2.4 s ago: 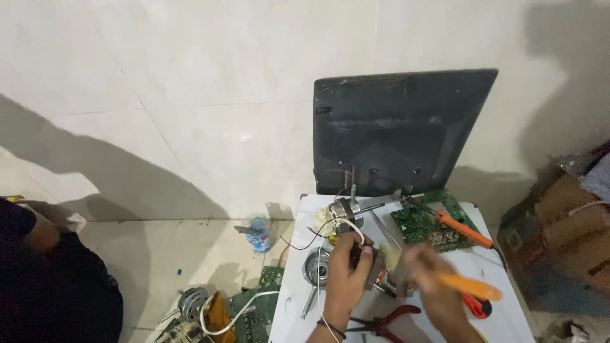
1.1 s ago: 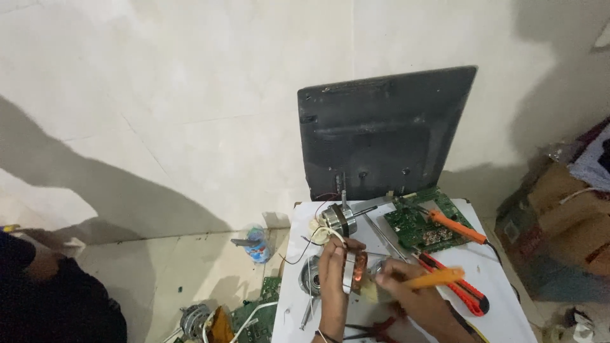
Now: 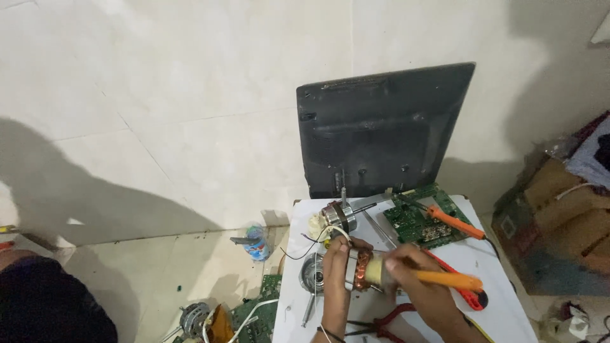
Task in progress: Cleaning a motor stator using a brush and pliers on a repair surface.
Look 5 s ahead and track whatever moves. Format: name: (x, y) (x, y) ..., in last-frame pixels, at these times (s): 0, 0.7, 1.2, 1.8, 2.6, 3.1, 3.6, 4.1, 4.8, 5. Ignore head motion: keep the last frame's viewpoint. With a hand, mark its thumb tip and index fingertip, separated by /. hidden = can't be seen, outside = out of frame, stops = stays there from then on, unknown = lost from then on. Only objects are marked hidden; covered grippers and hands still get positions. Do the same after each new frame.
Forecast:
motor stator with copper windings and wires: (356, 270) (359, 271) (346, 258) (350, 242) (344, 210) (349, 212) (355, 215) (355, 217) stops
paintbrush with orange handle: (419, 276) (417, 278) (417, 271) (421, 269) (423, 215) (413, 222) (418, 225) stops
left hand: (344, 247)/(363, 247) (346, 250)/(364, 246) (320, 239)/(348, 235) (340, 229)/(351, 216) (318, 185)/(349, 183) (334, 187)/(359, 187) (342, 186)/(369, 192) (345, 189)/(370, 193) (350, 189)/(373, 195) (352, 191)/(373, 196)
right hand: (392, 266)/(386, 266) (388, 274)/(391, 284) (391, 260)/(402, 246) (398, 253)/(397, 247) (394, 206)/(386, 194) (386, 207)/(390, 219) (383, 210)/(381, 213) (376, 223)/(382, 232) (385, 224)/(386, 226) (382, 229)/(390, 234)

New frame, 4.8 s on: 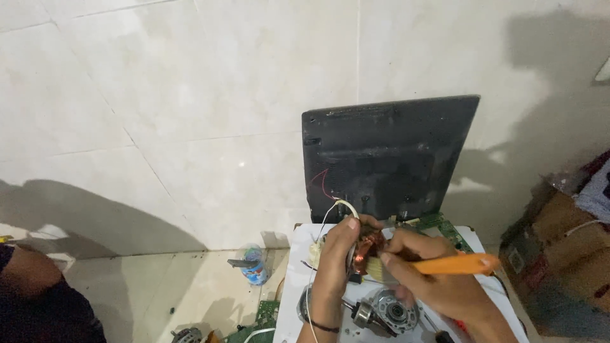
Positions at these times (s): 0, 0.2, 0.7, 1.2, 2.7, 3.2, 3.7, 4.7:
paintbrush with orange handle: (422, 267) (424, 266) (434, 260) (434, 262) (436, 263) (435, 261) (449, 266) (452, 257)
right hand: (391, 259)/(392, 262) (388, 264)/(396, 270) (400, 248)/(402, 251) (395, 255)/(393, 258) (397, 258)/(402, 265) (404, 260)/(405, 267) (409, 251)/(412, 264) (420, 251)/(412, 253)

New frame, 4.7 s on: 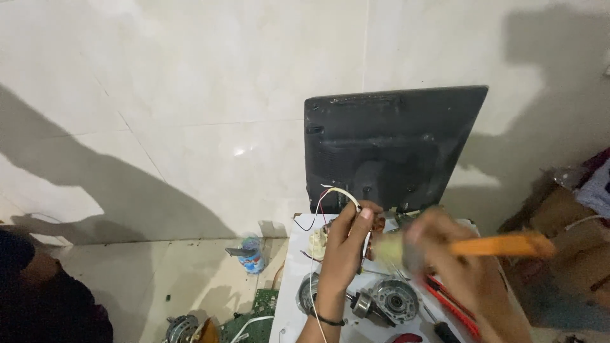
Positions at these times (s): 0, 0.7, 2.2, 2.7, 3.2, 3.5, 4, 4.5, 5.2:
paintbrush with orange handle: (453, 248) (443, 257) (454, 237) (457, 239) (452, 244) (438, 261) (435, 270) (446, 254) (432, 260)
left hand: (368, 213)/(382, 214) (364, 211)/(379, 214) (355, 207)/(376, 213) (351, 207)/(377, 216) (357, 208)/(380, 216) (357, 210)/(379, 219) (359, 210)/(382, 216) (360, 212)/(383, 217) (343, 208)/(373, 214)
right hand: (421, 242)/(412, 243) (405, 254)/(404, 264) (423, 212)/(412, 213) (427, 216)/(416, 210) (416, 229)/(413, 234) (405, 266)/(401, 275) (402, 277)/(402, 290) (408, 258)/(405, 273) (397, 262)/(395, 279)

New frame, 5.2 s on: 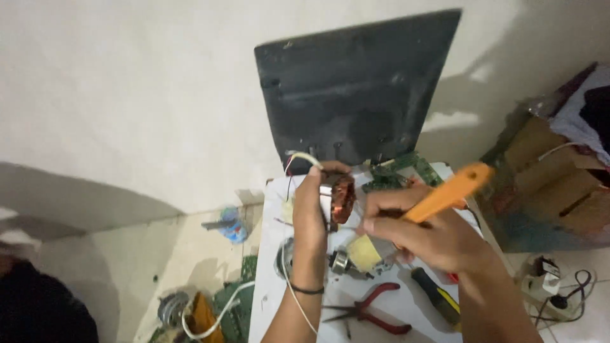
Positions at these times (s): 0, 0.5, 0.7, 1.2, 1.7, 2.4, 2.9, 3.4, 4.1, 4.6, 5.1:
motor stator with copper windings and wires: (337, 198) (334, 195) (335, 196) (335, 198) (335, 196) (332, 199) (328, 197) (337, 198) (337, 200) (352, 200) (342, 205)
paintbrush with orange handle: (410, 217) (409, 236) (407, 230) (409, 231) (409, 235) (409, 225) (414, 213) (426, 202) (445, 211) (448, 197) (440, 208)
left hand: (313, 171)/(347, 174) (304, 167)/(341, 167) (306, 165)/(344, 165) (305, 166)/(345, 168) (305, 168)/(340, 166) (304, 173)/(338, 168) (299, 170)/(334, 165) (309, 169)/(346, 165) (330, 178)/(345, 171) (347, 179)/(357, 172) (331, 180)/(347, 175)
right hand: (373, 224)/(372, 240) (370, 248)/(369, 261) (365, 241)/(365, 249) (374, 247)/(374, 254) (371, 247)/(370, 259) (367, 227)/(364, 235) (368, 198)/(362, 201) (385, 185)/(381, 188) (400, 189)/(385, 198) (418, 175)/(405, 175) (404, 184)/(394, 171)

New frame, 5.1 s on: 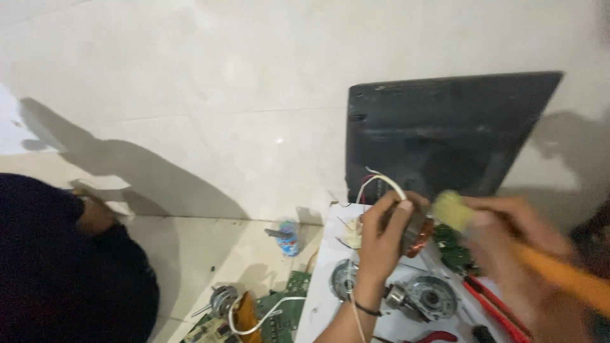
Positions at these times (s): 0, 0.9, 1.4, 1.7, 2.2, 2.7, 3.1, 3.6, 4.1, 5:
motor stator with copper windings and wires: (415, 232) (386, 267) (393, 277) (387, 271) stops
paintbrush with orange handle: (519, 252) (483, 268) (461, 282) (461, 285) (453, 286) (447, 289) (454, 292) (457, 296) (462, 292) (455, 295)
left hand: (407, 206)/(422, 205) (364, 239)/(389, 238) (390, 254)/(397, 252) (382, 252)/(393, 252) (370, 248)/(387, 249) (366, 250)/(383, 249) (370, 250)/(386, 250) stops
right hand: (481, 222)/(470, 209) (454, 247)/(444, 239) (438, 260)/(421, 259) (447, 269)/(427, 288) (433, 273)/(413, 290) (423, 284)/(411, 292) (425, 273)/(410, 269) (427, 274)/(416, 266) (439, 269)/(424, 260) (430, 287)/(416, 290)

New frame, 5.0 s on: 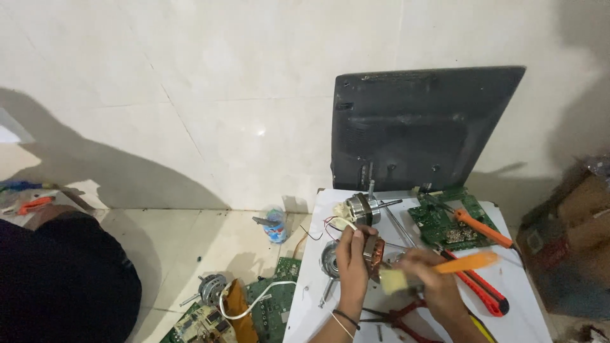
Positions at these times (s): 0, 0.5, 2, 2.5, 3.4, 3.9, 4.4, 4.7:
motor stator with copper windings and wires: (373, 252) (375, 253) (383, 260) (386, 259) (357, 246) stops
paintbrush with orange handle: (434, 271) (427, 270) (450, 269) (458, 267) (387, 267) (403, 263) stops
left hand: (359, 233)/(374, 234) (358, 234)/(373, 233) (381, 241)/(384, 237) (382, 242)/(386, 238) (336, 227)/(352, 219) (347, 232)/(355, 220) stops
right hand: (411, 265)/(398, 270) (401, 269)/(391, 278) (418, 269)/(405, 282) (423, 262)/(411, 271) (395, 270)/(378, 250) (455, 252)/(455, 236) (501, 247)/(513, 228) (492, 245)/(502, 233)

